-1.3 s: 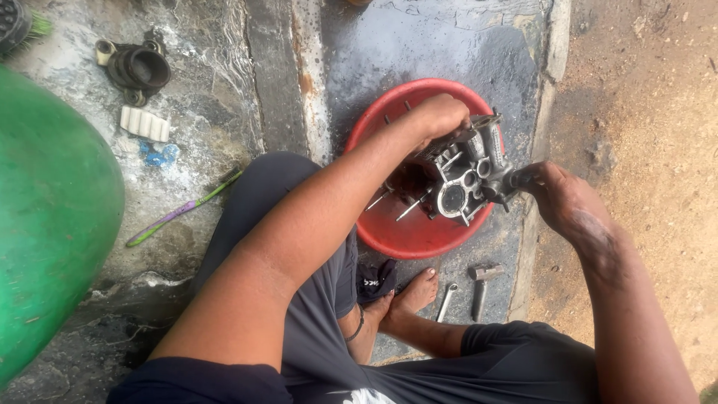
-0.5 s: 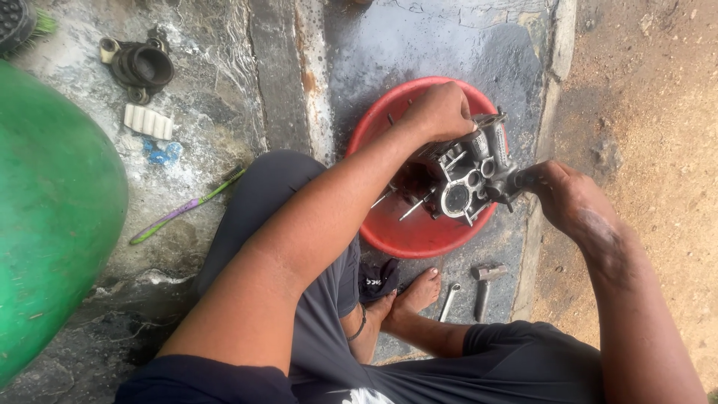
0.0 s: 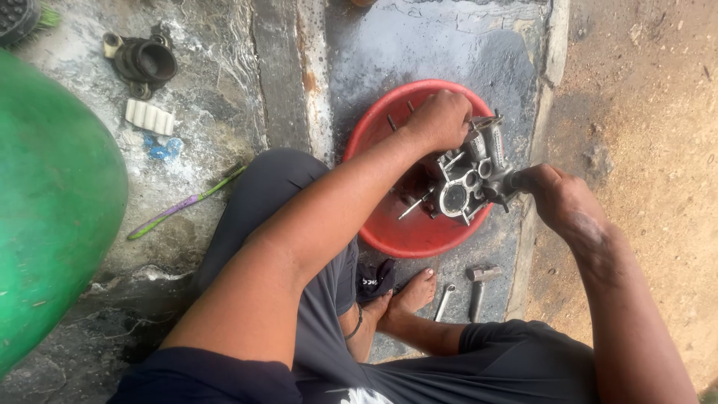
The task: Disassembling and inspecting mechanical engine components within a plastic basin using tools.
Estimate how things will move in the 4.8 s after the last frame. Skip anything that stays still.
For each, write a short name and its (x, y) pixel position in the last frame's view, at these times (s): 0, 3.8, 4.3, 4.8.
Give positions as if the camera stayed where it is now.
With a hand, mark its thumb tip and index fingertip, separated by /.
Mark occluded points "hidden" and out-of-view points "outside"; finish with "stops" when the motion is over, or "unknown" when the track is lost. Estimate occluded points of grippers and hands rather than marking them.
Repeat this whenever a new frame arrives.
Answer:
metal engine cylinder head: (453, 171) hidden (480, 146) (523, 211)
right hand: (519, 180)/(515, 179) (578, 304)/(593, 297) unknown

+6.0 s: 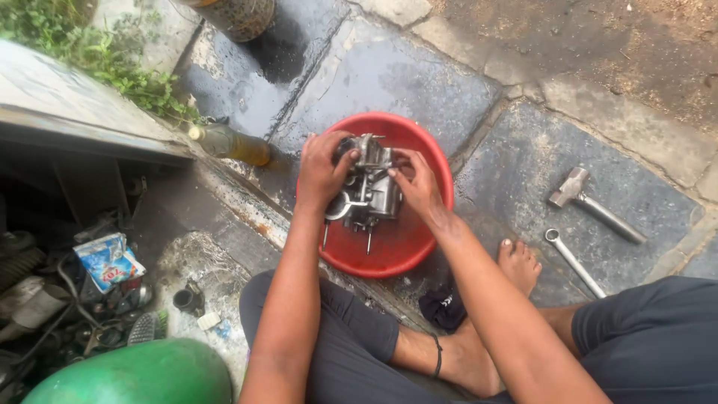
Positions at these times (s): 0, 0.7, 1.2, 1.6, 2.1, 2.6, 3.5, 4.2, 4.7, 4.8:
metal engine cylinder head: (367, 182) (346, 180) (352, 170) (353, 173) (368, 198) (372, 189) (358, 179) (360, 184) (366, 192) (365, 193)
left hand: (358, 152)/(350, 138) (295, 162)/(305, 179) (307, 177)/(313, 169) (290, 170)/(308, 159) (302, 163)/(341, 181) (325, 168)/(343, 180) (381, 229)/(372, 220) (374, 241)/(358, 223) (370, 235)/(353, 214) (369, 235)/(352, 214)
right hand: (389, 172)/(394, 150) (382, 170)/(388, 154) (391, 155)/(392, 147) (390, 164)/(397, 154) (390, 181)/(408, 177) (389, 171)/(405, 170) (389, 180)/(396, 163) (409, 218)/(382, 207) (422, 215)/(393, 211) (418, 212)/(387, 211)

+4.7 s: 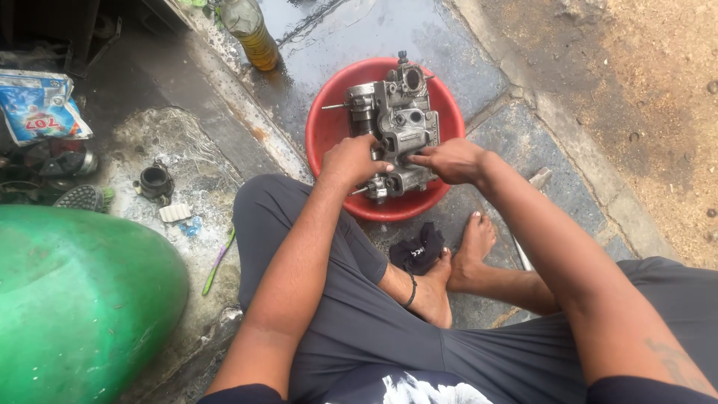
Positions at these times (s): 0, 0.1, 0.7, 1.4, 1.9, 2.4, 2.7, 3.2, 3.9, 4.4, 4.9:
metal engine cylinder head: (393, 129) (390, 129) (387, 131) (388, 137) (396, 140) (407, 144) (405, 144) (406, 143) (413, 141) (414, 125) (415, 131)
left hand: (390, 172)/(374, 147) (390, 171)/(373, 146) (388, 165)/(369, 142) (385, 156)/(366, 145) (386, 145)/(367, 138) (382, 125)/(370, 110) (385, 127)/(375, 109) (386, 126)/(373, 105) (385, 120)/(373, 100) (388, 117)/(378, 94) (389, 113)/(380, 90)
right hand: (436, 171)/(407, 158) (430, 167)/(399, 158) (426, 176)/(402, 168) (492, 183)/(467, 172) (477, 139)/(474, 139) (424, 117)/(427, 91) (405, 137)/(410, 102) (412, 136)/(416, 117) (486, 136)/(507, 110) (535, 141)/(556, 137) (571, 136)/(581, 134)

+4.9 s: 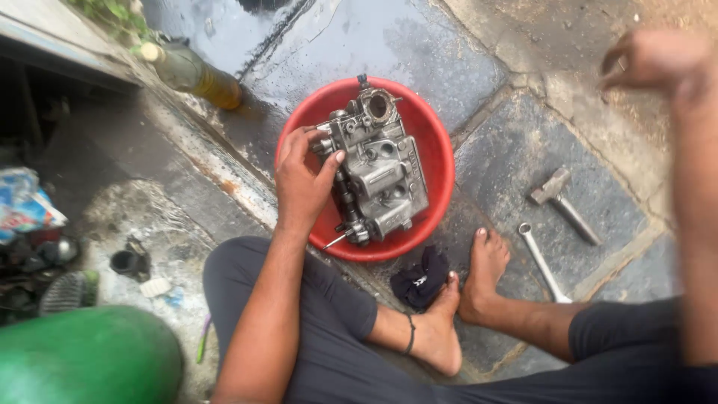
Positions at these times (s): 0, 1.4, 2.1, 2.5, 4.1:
metal engine cylinder head: (376, 168) (368, 196) (355, 198) (346, 189) (355, 188)
left hand: (340, 157)/(322, 136) (346, 99)/(350, 89) (336, 93)/(345, 77) (334, 75)/(332, 75) (349, 89)/(344, 84)
right hand: (602, 92)/(617, 84) (522, 245)/(525, 247) (546, 303)/(543, 296) (522, 305)/(517, 298) (579, 218)/(551, 217)

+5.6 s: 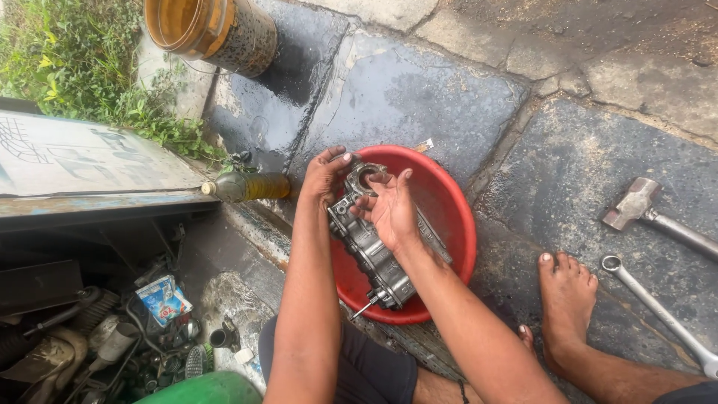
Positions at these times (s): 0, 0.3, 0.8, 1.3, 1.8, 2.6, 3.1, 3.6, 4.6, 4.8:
left hand: (350, 156)/(345, 148) (351, 157)/(348, 146) (357, 154)/(349, 148) (353, 154)/(346, 146) (352, 147)/(346, 146) (355, 147)/(342, 148) (345, 149)/(344, 136) (349, 145)/(343, 138) (349, 151)/(352, 136) (358, 144)/(359, 142)

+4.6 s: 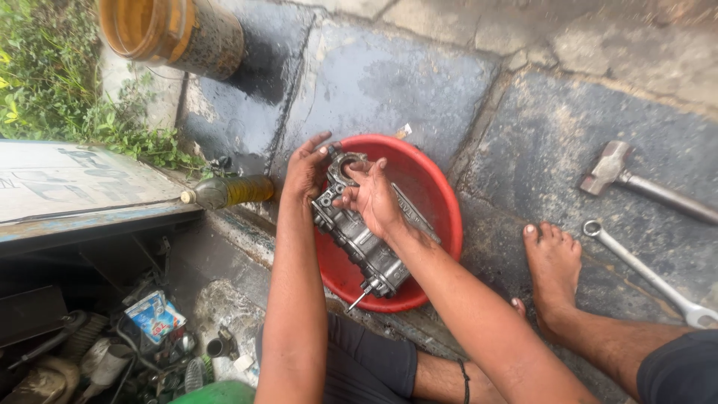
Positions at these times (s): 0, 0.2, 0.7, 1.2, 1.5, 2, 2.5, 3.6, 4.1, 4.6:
metal engine cylinder head: (368, 227) (372, 228) (379, 216) (377, 217) (373, 217) (375, 216) (376, 216) (391, 192) (372, 226) (332, 222)
left hand: (327, 148)/(329, 133) (335, 141)/(337, 139) (333, 139)/(339, 134) (337, 134)/(332, 137) (332, 137)/(324, 127) (338, 136)/(330, 129) (338, 135)/(333, 127) (331, 125)/(336, 130) (354, 201)/(343, 182) (338, 223)/(328, 200)
right hand: (386, 160)/(350, 166) (387, 157)/(356, 161) (383, 148)/(360, 154) (387, 150)/(358, 155) (386, 149)/(355, 152) (386, 147)/(354, 148) (386, 147)/(356, 150) (504, 208)/(510, 195) (476, 126)/(471, 122) (387, 145)/(383, 140)

